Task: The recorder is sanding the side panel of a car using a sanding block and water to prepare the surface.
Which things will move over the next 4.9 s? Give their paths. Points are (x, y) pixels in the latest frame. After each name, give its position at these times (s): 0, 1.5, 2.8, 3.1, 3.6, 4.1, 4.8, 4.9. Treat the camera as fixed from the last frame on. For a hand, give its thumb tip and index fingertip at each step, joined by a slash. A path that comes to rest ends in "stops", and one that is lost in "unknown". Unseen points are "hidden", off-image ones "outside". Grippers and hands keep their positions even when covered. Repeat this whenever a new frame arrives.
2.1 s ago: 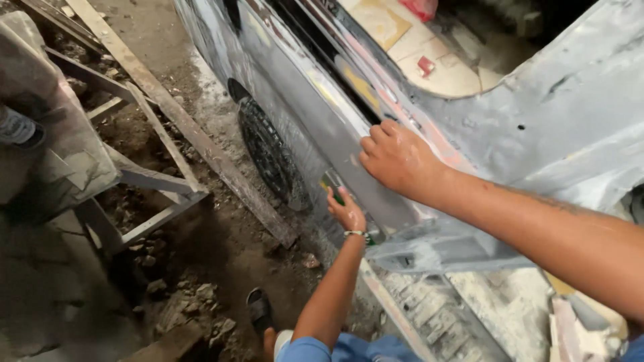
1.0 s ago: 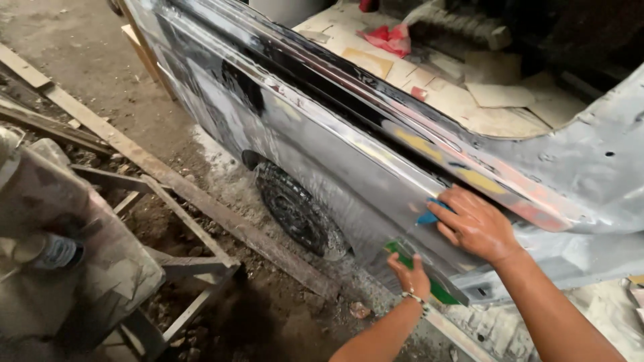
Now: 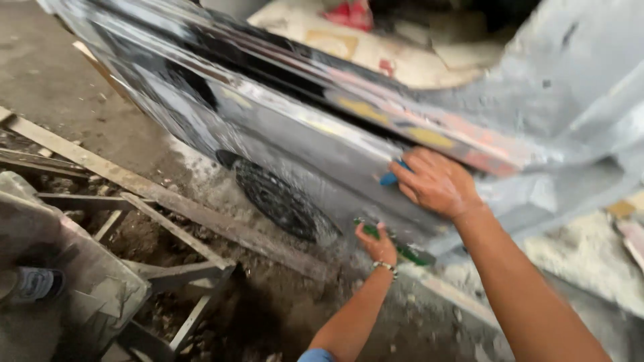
green sanding block: (394, 242) (340, 198) (395, 226) (348, 205) (354, 206) (354, 211) (404, 227) (423, 233)
blue sponge: (393, 174) (409, 178) (406, 175) (409, 177) (411, 177) (408, 174) (402, 174) (402, 175)
left hand: (378, 221)/(357, 221) (355, 204)/(331, 190) (363, 199)/(354, 207) (318, 185)/(317, 196) (325, 186)/(320, 197) (329, 192)/(329, 204) (387, 208)/(380, 217) (395, 214)/(387, 223)
right hand: (403, 185)/(394, 167) (420, 191)/(409, 170) (416, 186)/(403, 166) (418, 189)/(405, 170) (419, 187)/(404, 167) (419, 185)/(405, 165) (410, 183)/(398, 164) (412, 184)/(396, 163)

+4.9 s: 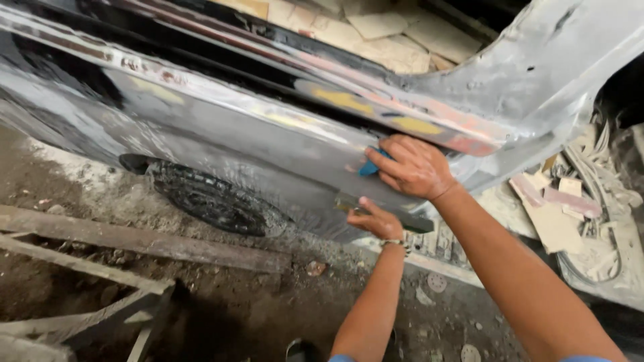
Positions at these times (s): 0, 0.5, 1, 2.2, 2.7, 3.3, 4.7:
green sanding block: (384, 213) (362, 202) (343, 198) (394, 212) (411, 220) (366, 206) (351, 192)
blue sponge: (373, 163) (378, 158) (376, 158) (384, 158) (392, 156) (404, 151) (409, 125)
left hand: (355, 198)/(346, 207) (332, 185)/(329, 190) (320, 182)/(301, 186) (370, 200)/(348, 205) (387, 205)/(365, 208) (343, 195)/(321, 200) (324, 178)/(309, 187)
right hand: (383, 170)/(367, 150) (385, 167)/(370, 147) (387, 168)/(374, 147) (392, 170)/(381, 147) (400, 168)/(387, 145) (410, 164)/(400, 144) (419, 141)/(403, 122)

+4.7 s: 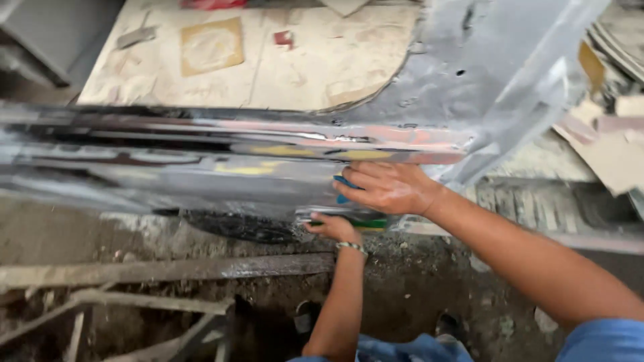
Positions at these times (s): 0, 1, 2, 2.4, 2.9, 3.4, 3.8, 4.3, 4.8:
green sanding block: (344, 219) (327, 219) (291, 212) (319, 206) (331, 223) (380, 219) (394, 213) (390, 223) (389, 222)
blue sponge: (344, 188) (331, 193) (332, 194) (329, 184) (325, 188) (324, 188) (327, 185) (324, 195) (327, 184)
left hand: (312, 215)/(304, 223) (297, 208)/(285, 211) (254, 203)/(246, 208) (287, 202)/(273, 209) (308, 214)/(297, 223) (348, 215)/(340, 227) (365, 214)/(366, 225) (355, 219)/(345, 232) (360, 211)/(339, 216)
right hand: (360, 199)/(335, 189) (346, 201)/(322, 188) (345, 197)/(323, 186) (345, 194)/(322, 181) (340, 192)/(320, 178) (342, 196)/(319, 180) (344, 193)/(322, 180) (336, 197)/(316, 185) (340, 193)/(319, 179)

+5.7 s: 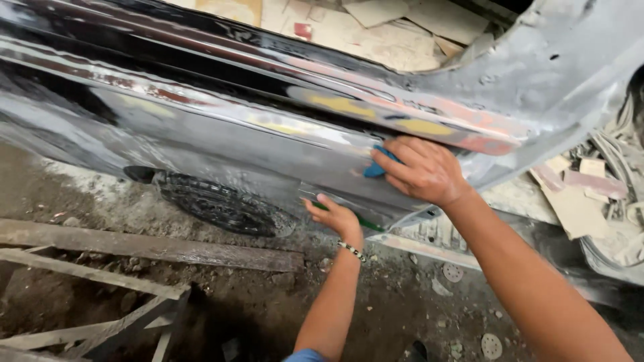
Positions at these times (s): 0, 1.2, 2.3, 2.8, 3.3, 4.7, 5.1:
green sanding block: (342, 209) (328, 200) (314, 191) (320, 200) (312, 200) (304, 203) (305, 201)
blue sponge: (378, 163) hidden hidden hidden hidden (334, 161) (336, 162)
left hand: (313, 195)/(296, 199) (298, 185)/(283, 191) (270, 188)/(272, 194) (267, 178)/(276, 192) (267, 184)/(280, 196) (271, 181)/(263, 194) (267, 181)/(263, 188)
right hand: (390, 176)/(375, 155) (332, 164)/(338, 152) (281, 144)/(273, 132) (283, 145)/(293, 133) (292, 150)/(304, 138) (322, 174)/(321, 167) (326, 172)/(326, 166)

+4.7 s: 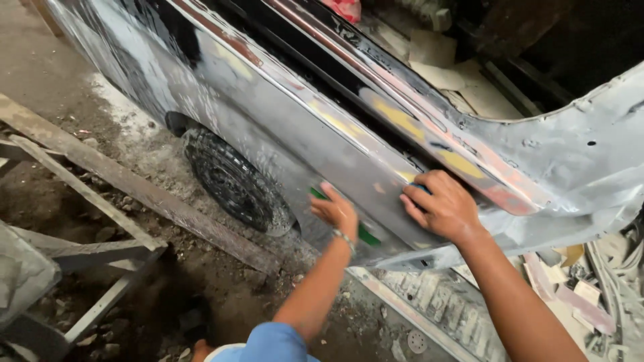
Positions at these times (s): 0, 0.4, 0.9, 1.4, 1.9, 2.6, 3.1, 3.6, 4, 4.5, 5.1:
green sanding block: (346, 215) (349, 213) (346, 207) (309, 185) (327, 194) (327, 197) (364, 218) (358, 217) (375, 225) (371, 220) (364, 218)
blue sponge: (421, 188) (423, 189) (427, 189) (425, 188) (421, 186) (423, 187) (428, 182) (429, 177) (432, 175) stops
left hand: (326, 185)/(311, 194) (325, 183)/(313, 188) (315, 174)/(307, 185) (284, 156)/(278, 171) (293, 162)/(289, 175) (297, 165)/(292, 181) (332, 184)/(323, 195) (335, 184)/(323, 195) (355, 198)/(336, 203) (373, 214)/(342, 206) (359, 215)/(350, 218)
right hand: (404, 195)/(407, 189) (408, 195)/(412, 189) (411, 200)/(415, 193) (410, 197)/(414, 191) (403, 195)/(406, 187) (407, 192)/(410, 185) (411, 190)/(415, 183) (413, 185)/(418, 179) (415, 183)/(419, 176) stops

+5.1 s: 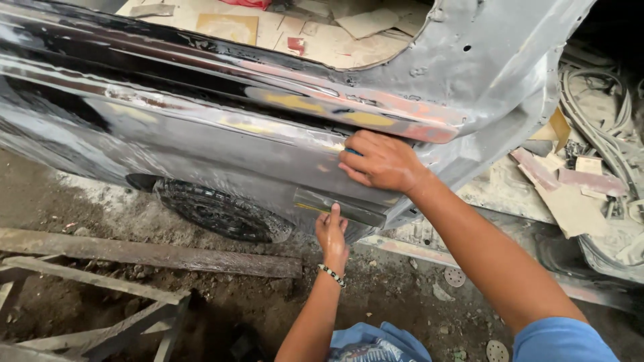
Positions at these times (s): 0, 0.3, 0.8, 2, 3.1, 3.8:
green sanding block: (340, 207) (324, 214) (310, 215) (335, 196) hidden (398, 172)
blue sponge: (352, 152) (345, 140) (333, 122) (320, 214) hidden hidden
left hand: (333, 207)/(330, 212) (320, 212)/(319, 219) (302, 210)/(308, 218) (328, 194)/(333, 206) (374, 142)/(373, 140) (370, 134)/(373, 136)
right hand: (342, 165)/(345, 158) (337, 153)/(335, 142) (321, 135)/(319, 125) (348, 198)/(352, 209) (378, 170)/(385, 174) (389, 163)/(394, 164)

